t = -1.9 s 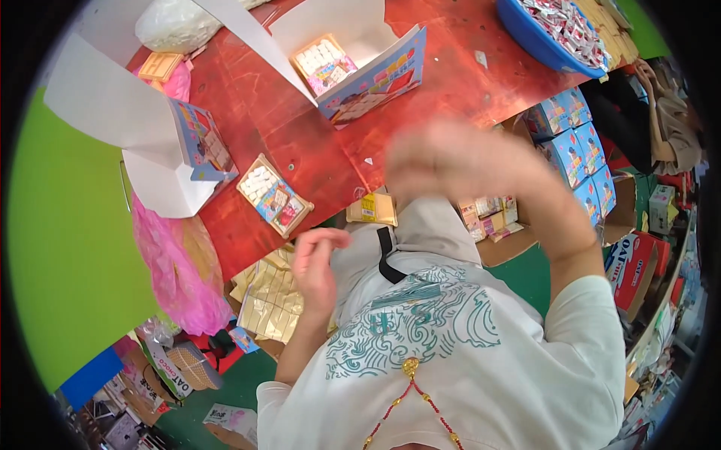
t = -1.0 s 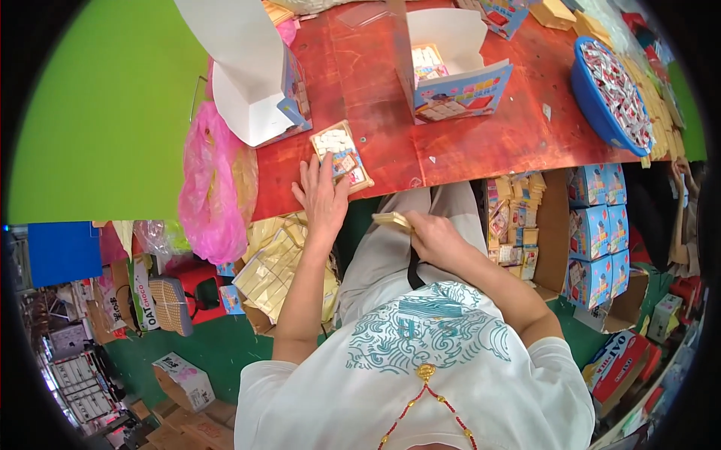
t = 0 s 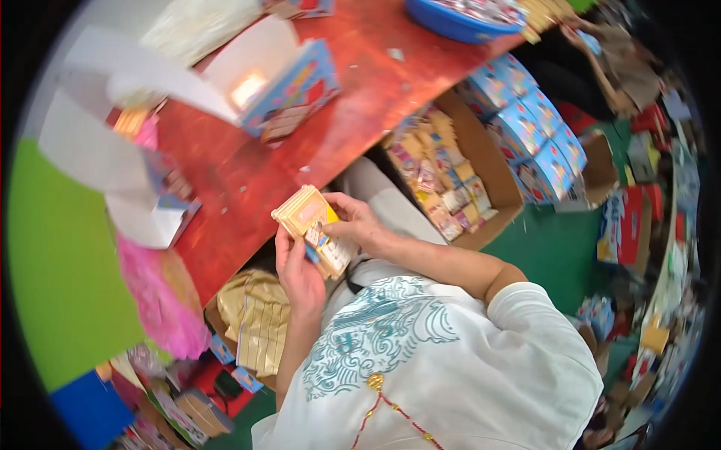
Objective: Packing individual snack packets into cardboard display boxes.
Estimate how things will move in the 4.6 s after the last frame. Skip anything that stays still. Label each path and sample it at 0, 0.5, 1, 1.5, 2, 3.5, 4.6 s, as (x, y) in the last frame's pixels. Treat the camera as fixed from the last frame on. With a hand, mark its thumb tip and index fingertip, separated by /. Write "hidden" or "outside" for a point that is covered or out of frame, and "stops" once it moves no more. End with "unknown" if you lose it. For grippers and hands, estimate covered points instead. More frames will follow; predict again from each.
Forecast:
snack tray with yellow label: (317, 232) (410, 206) (402, 207) (365, 214) (266, 214) (249, 194) (244, 199)
snack tray with blue label: (303, 231) (402, 196) (380, 195) (355, 195) hidden hidden (256, 202)
clear plastic tray lid: hidden (448, 165) (425, 177) (431, 161) hidden hidden hidden
left hand: (302, 236)/(290, 211) (407, 208)/(402, 190) (402, 206)/(399, 192) (366, 219)/(349, 194) (258, 221)/(224, 216) (260, 197)/(223, 186) (261, 213)/(221, 186)
right hand: (325, 229)/(318, 199) (423, 199)/(422, 183) (420, 188)/(430, 191) (422, 186)/(419, 185) (296, 221)/(284, 193) outside (257, 184)/(258, 189)

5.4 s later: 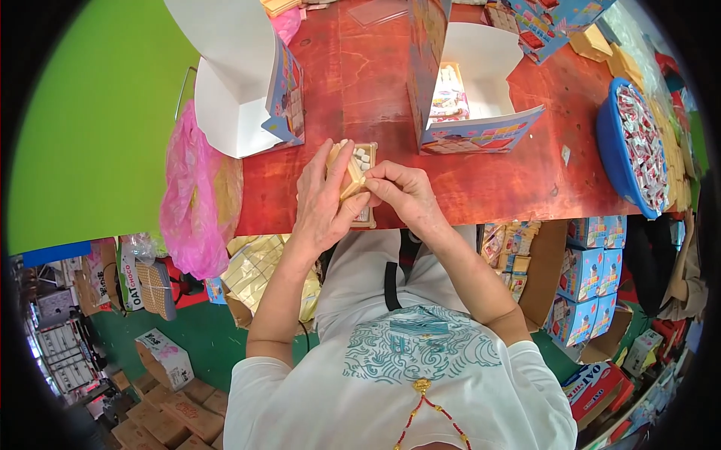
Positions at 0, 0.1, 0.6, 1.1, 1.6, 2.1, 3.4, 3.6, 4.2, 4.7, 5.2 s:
snack tray with yellow label: (348, 175) (349, 176) (350, 182) (342, 274) (358, 314) (349, 317) (352, 312) (353, 311) (347, 319) stops
left hand: (364, 191)/(348, 144) (365, 190)/(349, 143) (356, 189)/(350, 147) (327, 253)/(362, 228) (355, 316)/(381, 293) (351, 313)/(380, 283) (339, 295)/(344, 291) (339, 294)/(337, 290) (339, 296)/(344, 295) (344, 293)/(348, 295) (344, 292)/(353, 292)
right hand: (369, 182)/(362, 184) (369, 182)/(362, 181) (370, 177)/(359, 158) (358, 236)/(354, 229) (376, 290)/(373, 289) (368, 294)/(360, 287) (361, 284)/(358, 280) (359, 284)/(355, 278) (356, 294)/(339, 283) (364, 294)/(346, 289) (370, 298)/(344, 292)

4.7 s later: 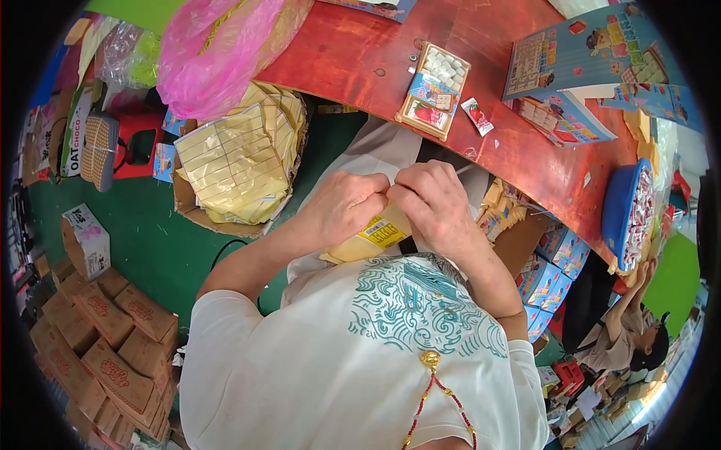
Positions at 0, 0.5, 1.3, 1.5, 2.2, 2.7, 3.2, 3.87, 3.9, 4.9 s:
snack tray with yellow label: (370, 233) (369, 232) (379, 230) (384, 235) (401, 252) (400, 248) (399, 246) (384, 252) (383, 252) (367, 242)
left hand: (383, 197)/(379, 202) (382, 196)/(384, 201) (386, 196)/(391, 198) (386, 206)/(390, 207) (407, 234)/(402, 231) (407, 231)/(412, 221) (409, 230)/(412, 223) (394, 250)/(402, 242) (393, 250)/(401, 241) (387, 234)/(393, 225)
right hand: (404, 207)/(396, 191) (408, 214)/(391, 194) (418, 207)/(416, 184) (416, 195)/(411, 191) (428, 227)/(433, 225) (430, 218)/(430, 228) (421, 214)/(426, 229) (410, 234)/(414, 245) (409, 235)/(412, 244) (404, 225)/(401, 232)

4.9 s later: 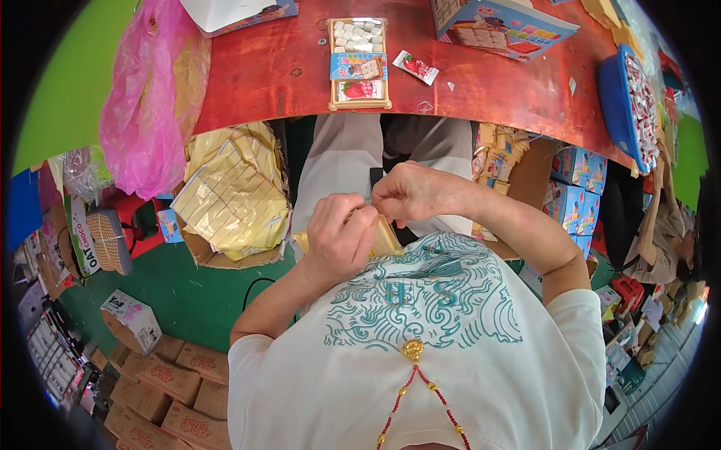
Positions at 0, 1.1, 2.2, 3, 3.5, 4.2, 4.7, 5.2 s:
snack tray with yellow label: (354, 238) (346, 238) (338, 230) (339, 225) (343, 221) (343, 220) (347, 223) (348, 224)
left hand: (370, 224)/(371, 213) (366, 226)/(368, 212) (366, 221)/(368, 208) (366, 223)/(364, 213) (372, 222)/(368, 213) (364, 212)/(362, 204) (359, 209)/(361, 202) (358, 213)/(362, 203)
right hand: (385, 208)/(386, 216) (381, 207)/(381, 217) (383, 203)/(380, 208) (382, 205)/(381, 209) (383, 206)/(384, 213) (377, 202)/(369, 202) stops

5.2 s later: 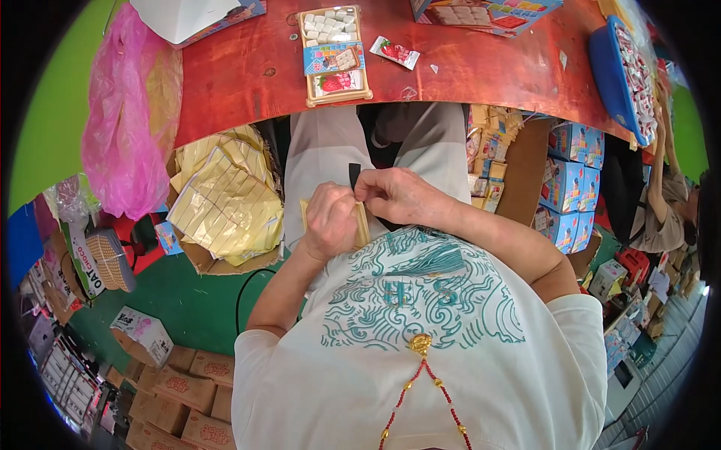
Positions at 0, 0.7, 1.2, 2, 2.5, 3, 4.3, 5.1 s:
snack tray with yellow label: (340, 223) (346, 209) (344, 210) (337, 212) (338, 216) (338, 215) (333, 224) (323, 201)
strawberry sauce sachet: (394, 52) (394, 52) (394, 52) (396, 48) (361, 198) (353, 200) hidden hidden
left hand: (350, 210)/(353, 200) (353, 208)/(352, 189) (353, 214)/(352, 199) (345, 214)/(341, 202) (341, 214)/(340, 198) (340, 214)/(340, 197) (339, 209)/(339, 194) (344, 201)/(339, 165)
right hand: (373, 203)/(365, 199) (364, 184)/(355, 165) (362, 193)/(356, 176) (410, 63)/(412, 43) (377, 198)/(379, 194) (361, 199)/(364, 193) (357, 202)/(355, 198) (364, 193)/(351, 167)

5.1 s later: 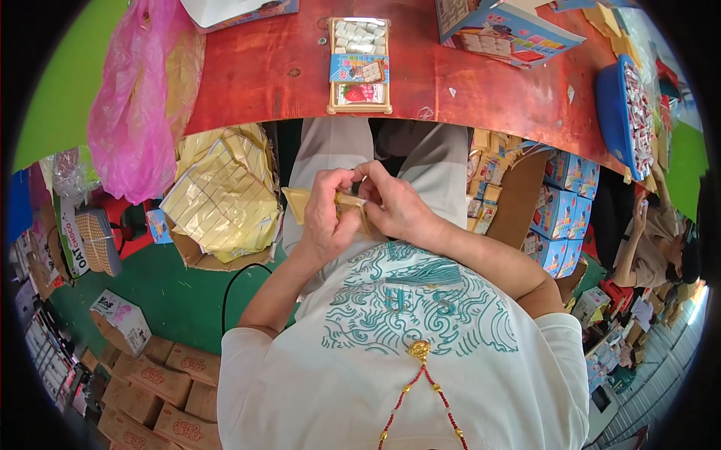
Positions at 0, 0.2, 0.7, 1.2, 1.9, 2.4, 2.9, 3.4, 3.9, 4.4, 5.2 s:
snack tray with yellow label: (329, 207) (352, 204) (372, 220) (372, 219) (378, 219) (382, 230) (382, 225) (384, 219) (383, 223) (374, 211) (380, 168)
strawberry sauce sachet: hidden hidden hidden (386, 227) (386, 218) (390, 227) (388, 221) (390, 214) (391, 222) (391, 227) (389, 206)
left hand: (350, 209)/(350, 174) (358, 209)/(359, 165) (367, 223)/(373, 210) (364, 222)/(371, 205) (360, 219)/(381, 202) (363, 227)/(386, 212) (362, 224)/(388, 208) (374, 221)/(390, 203) (376, 220)/(390, 206) (377, 222)/(383, 207) (374, 202)/(380, 189)
right hand: (369, 203)/(359, 177) (388, 193)/(376, 167) (392, 213)/(382, 201) (412, 238)/(396, 219) (416, 237)/(412, 223) (411, 234)/(408, 218) (416, 233)/(406, 220) (410, 235)/(405, 213) (406, 245)/(397, 227) (434, 232)/(427, 197) (406, 203)/(395, 184)

